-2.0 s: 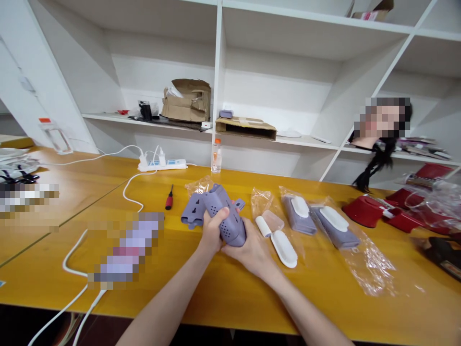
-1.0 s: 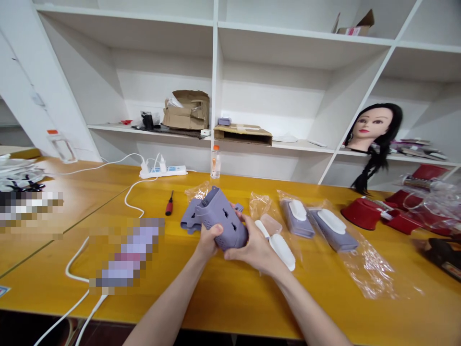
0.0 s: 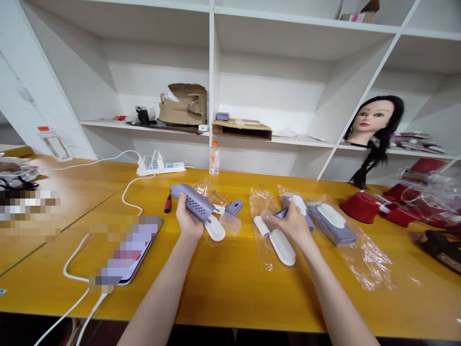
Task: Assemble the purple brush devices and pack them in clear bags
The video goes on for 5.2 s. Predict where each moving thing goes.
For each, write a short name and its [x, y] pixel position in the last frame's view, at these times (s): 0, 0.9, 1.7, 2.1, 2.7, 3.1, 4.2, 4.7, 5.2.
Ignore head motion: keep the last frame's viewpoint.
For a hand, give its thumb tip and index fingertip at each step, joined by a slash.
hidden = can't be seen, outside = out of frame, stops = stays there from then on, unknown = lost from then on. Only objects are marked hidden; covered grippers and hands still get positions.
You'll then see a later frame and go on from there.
purple perforated brush housing: [193, 202] hidden [214, 209] [211, 208] [226, 204] [228, 209] [213, 205] [203, 201] [222, 209]
purple end cap: [281, 214] [270, 220] [269, 231] [267, 242] [262, 261] [267, 256] [278, 245] [268, 239] [248, 232]
right hand: [268, 215]/[283, 205] [270, 204]/[269, 203] [264, 217]/[264, 223] [258, 237]/[267, 236] [234, 229]/[240, 223] [234, 237]/[233, 238] [272, 245]/[283, 228] [264, 250]/[271, 220] [242, 245]/[255, 210]

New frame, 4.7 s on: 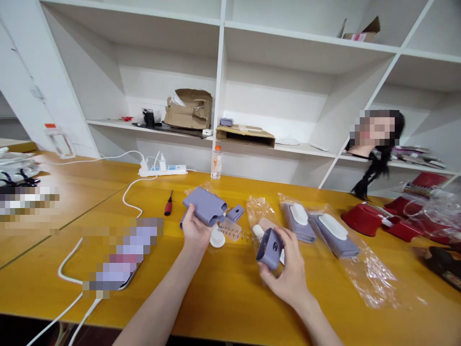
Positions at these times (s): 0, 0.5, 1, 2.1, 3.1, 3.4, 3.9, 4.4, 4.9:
purple perforated brush housing: [205, 206] [224, 215] [219, 214] [226, 220] [231, 222] [232, 223] [230, 224] [240, 219] [232, 220]
purple end cap: [270, 248] [250, 240] [251, 239] [254, 244] [259, 246] [258, 246] [253, 241] [257, 243] [252, 242]
left hand: [195, 203]/[198, 196] [218, 209]/[222, 201] [215, 211]/[228, 203] [225, 221]/[232, 207] [229, 223]/[237, 210] [232, 226]/[239, 212] [228, 223]/[236, 212] [236, 221]/[229, 204] [232, 217]/[227, 208]
right hand: [265, 259]/[274, 229] [243, 254]/[258, 217] [244, 252]/[259, 219] [246, 257]/[262, 225] [251, 258]/[266, 230] [249, 257]/[265, 229] [240, 254]/[264, 221] [267, 230]/[246, 232] [244, 257]/[264, 220]

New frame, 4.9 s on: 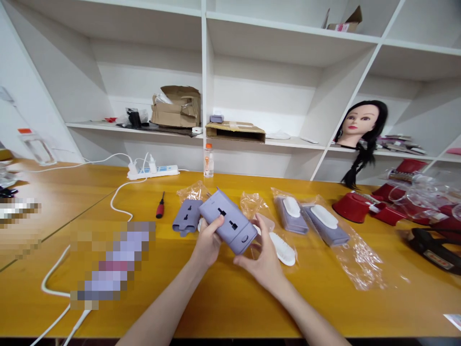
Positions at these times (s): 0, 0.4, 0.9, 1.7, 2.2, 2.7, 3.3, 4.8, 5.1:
purple perforated brush housing: [224, 217] [222, 221] [215, 217] [222, 220] [223, 223] [223, 227] [224, 228] [219, 222] [218, 223]
purple end cap: [243, 238] [241, 246] [243, 245] [246, 248] [247, 250] [245, 250] [243, 253] [247, 242] [245, 244]
left hand: [224, 215]/[219, 206] [220, 212]/[225, 203] [212, 208]/[222, 202] [221, 214]/[226, 204] [224, 217]/[225, 206] [218, 216]/[226, 211] [218, 219]/[229, 212] [213, 212]/[222, 206] [212, 212]/[219, 208]
right hand: [237, 254]/[256, 216] [235, 255]/[249, 220] [236, 255]/[249, 220] [240, 260]/[251, 223] [240, 259]/[252, 225] [239, 260]/[250, 222] [234, 258]/[251, 224] [253, 246]/[242, 233] [253, 247]/[239, 235]

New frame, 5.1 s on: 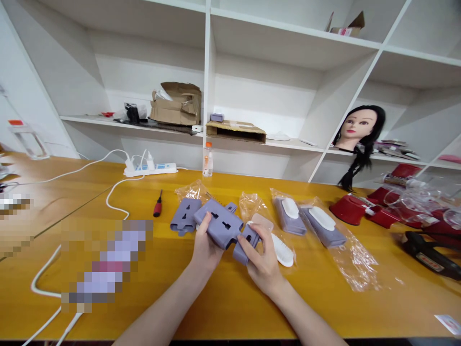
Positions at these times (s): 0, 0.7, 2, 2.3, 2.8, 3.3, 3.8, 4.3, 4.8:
purple perforated brush housing: [218, 223] [218, 220] [222, 224] [223, 222] [222, 223] [227, 226] [228, 227] [227, 229] [226, 231]
purple end cap: [246, 245] [248, 239] [247, 247] [250, 246] [252, 247] [255, 253] [254, 252] [253, 247] [252, 252]
left hand: [212, 212]/[219, 208] [213, 213]/[214, 204] [220, 222]/[220, 208] [220, 217]/[226, 207] [225, 223]/[229, 212] [227, 226]/[231, 215] [231, 230]/[233, 217] [229, 230]/[232, 219] [229, 235]/[234, 221]
right hand: [253, 248]/[240, 236] [240, 254]/[257, 218] [239, 259]/[256, 226] [242, 258]/[259, 226] [243, 258]/[261, 228] [245, 264]/[261, 235] [244, 262]/[259, 235] [242, 257]/[262, 224] [239, 263]/[259, 224]

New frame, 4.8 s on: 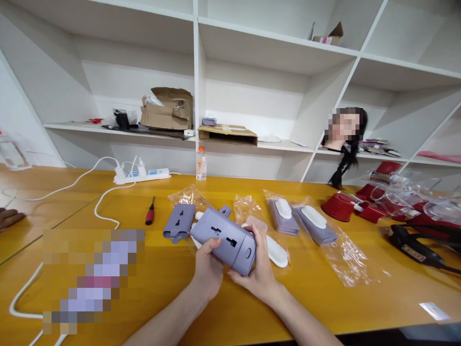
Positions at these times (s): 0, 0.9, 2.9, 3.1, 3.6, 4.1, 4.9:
purple perforated brush housing: [219, 235] [219, 225] hidden [222, 228] [219, 232] [223, 235] [221, 240]
purple end cap: [245, 255] [245, 241] hidden [228, 264] [222, 268] [228, 271] [226, 277]
white oval brush head: [277, 252] [277, 252] [254, 234] [233, 230] [232, 234] [237, 225] [233, 231]
left hand: [222, 239]/[227, 224] [219, 224]/[218, 214] unknown
right hand: [233, 267]/[251, 227] [241, 247]/[242, 230] [249, 229]/[247, 221] [231, 235]/[237, 217] [228, 237]/[236, 219] [233, 231]/[238, 213] [231, 230]/[234, 218]

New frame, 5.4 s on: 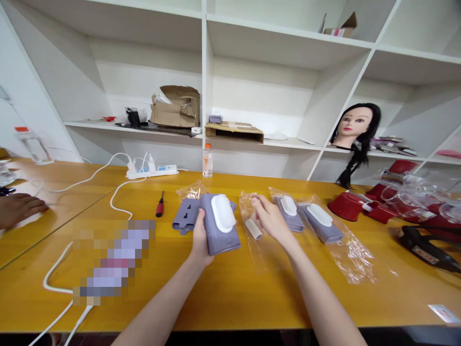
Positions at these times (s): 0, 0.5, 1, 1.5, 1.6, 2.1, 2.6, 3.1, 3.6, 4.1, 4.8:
purple perforated brush housing: [216, 224] [225, 224] [238, 251] [239, 261] [239, 259] [238, 260] [238, 259] [237, 258] [238, 259] [235, 260] [238, 232]
purple end cap: [225, 245] [232, 245] [224, 276] [219, 283] [218, 283] [218, 284] [217, 284] [216, 283] [218, 283] [215, 285] hidden
white oval brush head: [223, 212] [229, 214] [243, 257] [241, 269] [241, 269] [238, 268] [238, 266] [238, 264] [240, 265] [235, 268] [248, 250]
small white lint roller: [253, 229] [252, 222] [273, 215] [270, 231] [270, 231] [273, 227] [270, 229] [268, 227] [269, 228] [262, 234] [260, 220]
left hand: [205, 207]/[223, 204] [217, 209]/[232, 209] [240, 251]/[247, 241] [235, 259]/[247, 246] [235, 256]/[248, 244] [231, 253]/[246, 238] [233, 252]/[244, 240] [232, 250]/[245, 238] [236, 251]/[248, 241] [231, 254]/[244, 240] [245, 247]/[245, 225]
right hand: [253, 203]/[249, 199] [253, 226]/[252, 221] [272, 214]/[264, 197] [267, 230]/[251, 217] [268, 233]/[250, 217] [268, 232]/[254, 208] [266, 235]/[250, 212] [264, 232]/[250, 212] [264, 241]/[250, 213] [260, 227]/[247, 235] [265, 222]/[260, 213]

